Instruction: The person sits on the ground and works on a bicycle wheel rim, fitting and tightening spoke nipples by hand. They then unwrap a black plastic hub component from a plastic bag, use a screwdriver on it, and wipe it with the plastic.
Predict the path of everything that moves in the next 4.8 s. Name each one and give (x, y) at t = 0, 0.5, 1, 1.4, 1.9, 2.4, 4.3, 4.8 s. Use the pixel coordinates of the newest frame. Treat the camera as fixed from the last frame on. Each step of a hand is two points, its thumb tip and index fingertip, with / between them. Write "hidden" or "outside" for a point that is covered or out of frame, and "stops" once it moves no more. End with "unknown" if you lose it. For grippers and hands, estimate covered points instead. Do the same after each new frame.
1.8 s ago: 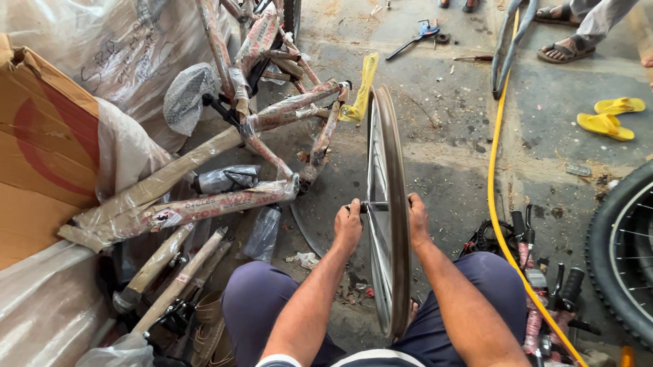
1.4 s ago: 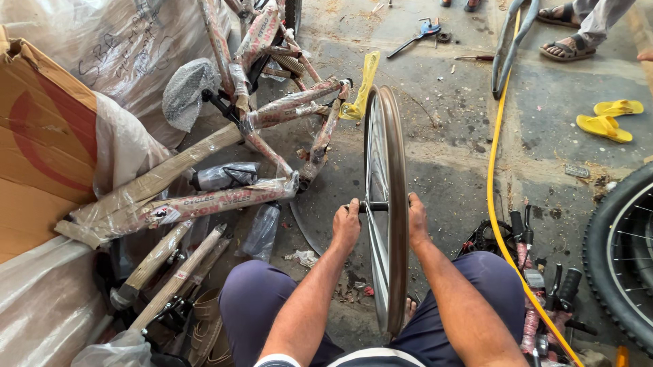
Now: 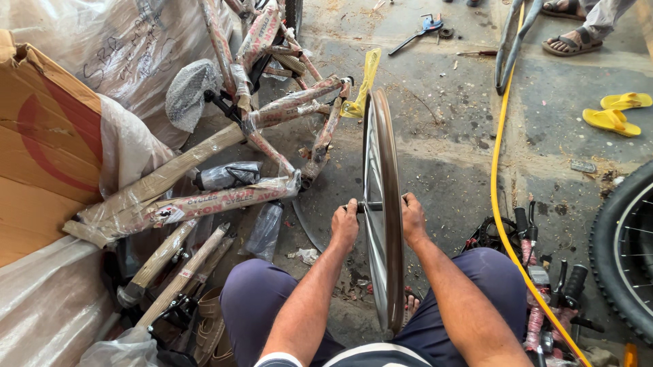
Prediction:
spoked bicycle wheel rim: (382, 207) (377, 215) (381, 208) (423, 211) (483, 226) (577, 232) outside outside
left hand: (355, 193)/(358, 206) (353, 201)/(349, 214) (405, 221)/(393, 175) (434, 327)/(446, 263) (391, 310)/(373, 235) (370, 276)/(355, 230) (354, 274)/(351, 258) (344, 285)/(343, 269)
right hand: (395, 188)/(395, 202) (389, 197)/(387, 207) (387, 198)/(379, 210) (429, 212)/(406, 218) (470, 228)/(438, 234) (582, 230)/(523, 225) outside outside

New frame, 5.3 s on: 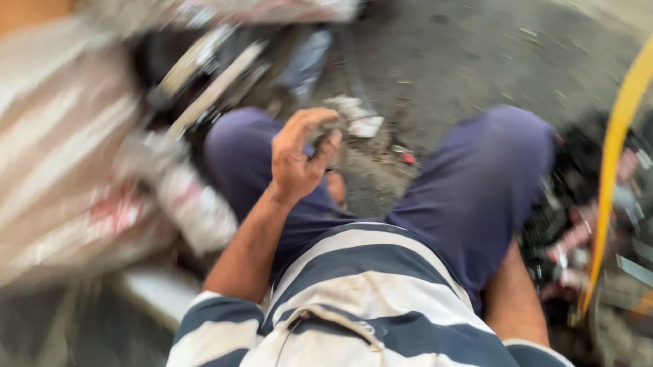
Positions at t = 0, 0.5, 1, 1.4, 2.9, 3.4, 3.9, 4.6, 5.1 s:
clear plastic bag with red writing: hidden hidden hidden hidden hidden hidden hidden (328, 138) (342, 120)
black plastic training wheel: hidden hidden hidden hidden hidden hidden hidden (342, 156) (348, 144)
black plastic training wheel: hidden hidden hidden hidden hidden hidden hidden (356, 152) (364, 138)
left hand: (334, 134)/(329, 119) (207, 157)/(205, 151) (134, 171)/(138, 168) (36, 289)/(47, 281) unknown
right hand: (458, 184)/(467, 189) (385, 149)/(389, 146) (328, 148)/(330, 146) (314, 158)/(318, 155) unknown

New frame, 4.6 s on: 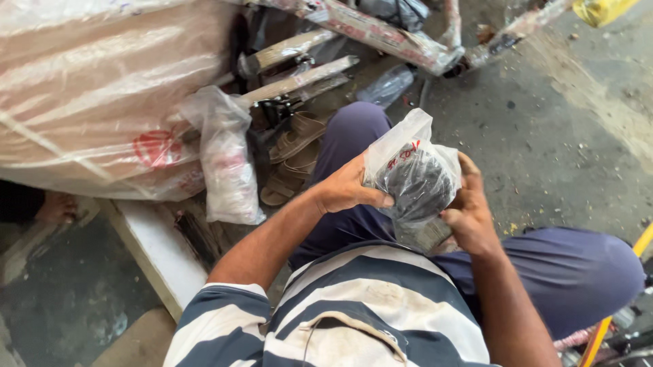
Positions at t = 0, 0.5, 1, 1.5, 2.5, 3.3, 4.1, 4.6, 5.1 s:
clear plastic bag with red writing: (408, 163) (422, 153) (425, 156) (431, 160) (442, 137) (430, 156) (432, 163) (439, 159) (448, 158)
black plastic training wheel: (413, 183) (418, 176) (420, 178) (455, 178) (449, 169) (422, 198) (437, 192) (445, 181) (451, 179)
black plastic training wheel: (428, 186) (436, 176) (432, 182) (470, 188) (456, 183) (427, 207) (450, 194) (461, 185) (464, 188)
left hand: (386, 203)/(403, 146) (394, 143)/(395, 142) (395, 137)/(397, 137) (399, 165)/(379, 150) (428, 161)/(422, 168) (434, 185)/(411, 186) (433, 176)/(425, 184) (425, 162)/(426, 173) (420, 163)/(414, 175)
right hand: (442, 207)/(454, 154) (436, 194)/(455, 154) (426, 195)/(453, 154) (439, 188)/(488, 174) (461, 191)/(479, 179) (440, 188)/(446, 179) (427, 202)/(458, 161) (441, 191)/(466, 159) (440, 191)/(477, 155)

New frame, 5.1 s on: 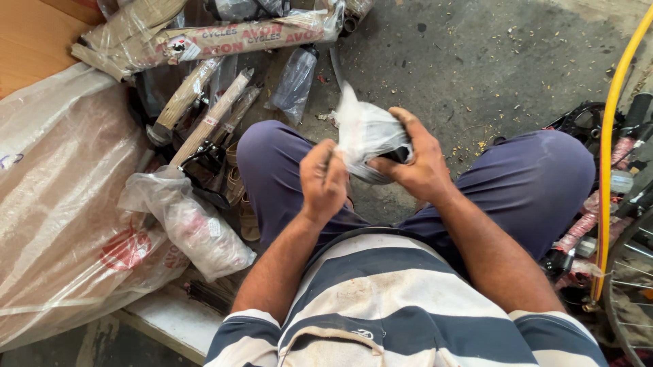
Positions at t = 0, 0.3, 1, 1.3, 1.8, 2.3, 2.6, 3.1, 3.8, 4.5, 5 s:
clear plastic bag with red writing: (365, 133) (381, 126) (356, 138) (353, 132) (355, 134) (360, 130) (361, 135) (370, 155) (369, 126) (188, 213) hidden
black plastic training wheel: (380, 149) (395, 144) (367, 151) (369, 158) (372, 160) (379, 155) (382, 160) (393, 185) (394, 161) (491, 116) (422, 138)
black plastic training wheel: (396, 151) (410, 146) (381, 159) (379, 166) (374, 170) (383, 164) (386, 169) (402, 194) (388, 179) (505, 132) (445, 134)
left hand: (341, 152)/(342, 166) (355, 144)/(342, 127) (351, 121)/(343, 125) (363, 137)/(362, 119) (359, 131)/(368, 127) (369, 144)/(374, 131) (381, 161)/(381, 134) (383, 181)/(393, 146) (355, 116)/(358, 117) (221, 238)/(186, 195) (444, 165)/(416, 100)
right hand: (375, 166)/(393, 113) (381, 163)/(403, 106) (366, 174)/(380, 130) (362, 178)/(379, 134) (381, 154)/(384, 144) (389, 147)/(398, 138) (393, 143)/(400, 142) (399, 138)/(408, 139) (392, 195)/(416, 155) (515, 143)/(509, 116) (413, 174)/(463, 138)

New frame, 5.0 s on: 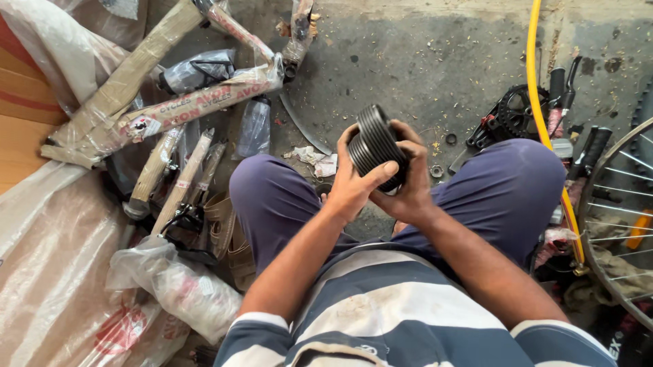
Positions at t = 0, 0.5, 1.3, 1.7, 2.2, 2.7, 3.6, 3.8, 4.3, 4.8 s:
black plastic training wheel: (367, 153) (351, 109) (365, 93) (366, 87) (360, 92) (356, 88) (381, 93) (384, 98) (381, 125) (388, 170)
black plastic training wheel: (386, 145) (404, 83) (370, 168) stops
small clear hardware packet: hidden (362, 98) (374, 84) (410, 116) (351, 188) stops
red-handled screwdriver: hidden hidden hidden hidden (436, 198) (439, 201) (421, 160) (419, 153) (431, 168) (411, 227)
left hand: (390, 172)/(356, 122) (321, 95)/(363, 87) (353, 73)/(369, 73) (344, 64)/(375, 67) (337, 65)/(369, 68) (338, 72)/(361, 76) (351, 56)/(399, 69) (350, 60)/(407, 74) (346, 94)/(401, 104) (361, 133)/(409, 147)
right hand: (369, 187)/(400, 145) (430, 86)/(408, 79) (377, 95)/(393, 78) (407, 113)/(402, 117) (369, 157)/(378, 138) (440, 194)/(444, 188) (412, 177)/(417, 168) (411, 170)/(420, 158) (428, 175)/(432, 161) (418, 199)/(416, 187)

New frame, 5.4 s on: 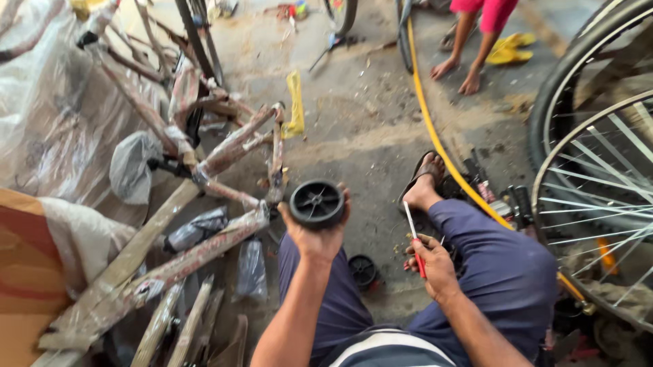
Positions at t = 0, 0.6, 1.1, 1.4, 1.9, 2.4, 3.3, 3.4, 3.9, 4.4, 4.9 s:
black plastic training wheel: (316, 204) (355, 200) (366, 207) (361, 210) (358, 217) (361, 217) (352, 216) (353, 215) stops
red-handled screwdriver: (415, 243) (413, 247) (418, 213) (381, 148) hidden hidden (452, 206) (452, 205) (451, 202) (451, 205) (426, 168)
left hand: (278, 206)/(325, 181) (324, 193)/(359, 184) (344, 194)/(368, 195) (338, 196)/(363, 198) (336, 204)/(358, 205) (339, 202)/(360, 204) (328, 205)/(352, 204) stops
right hand: (413, 240)/(409, 237) (413, 258)/(412, 253) (421, 229)/(421, 224) (403, 180)/(395, 163) (455, 203)/(451, 201) (473, 213)/(470, 211) (469, 213)/(467, 208) (470, 211)/(468, 207) (470, 212)/(468, 206) (469, 212)/(469, 208) (437, 190)/(439, 176)

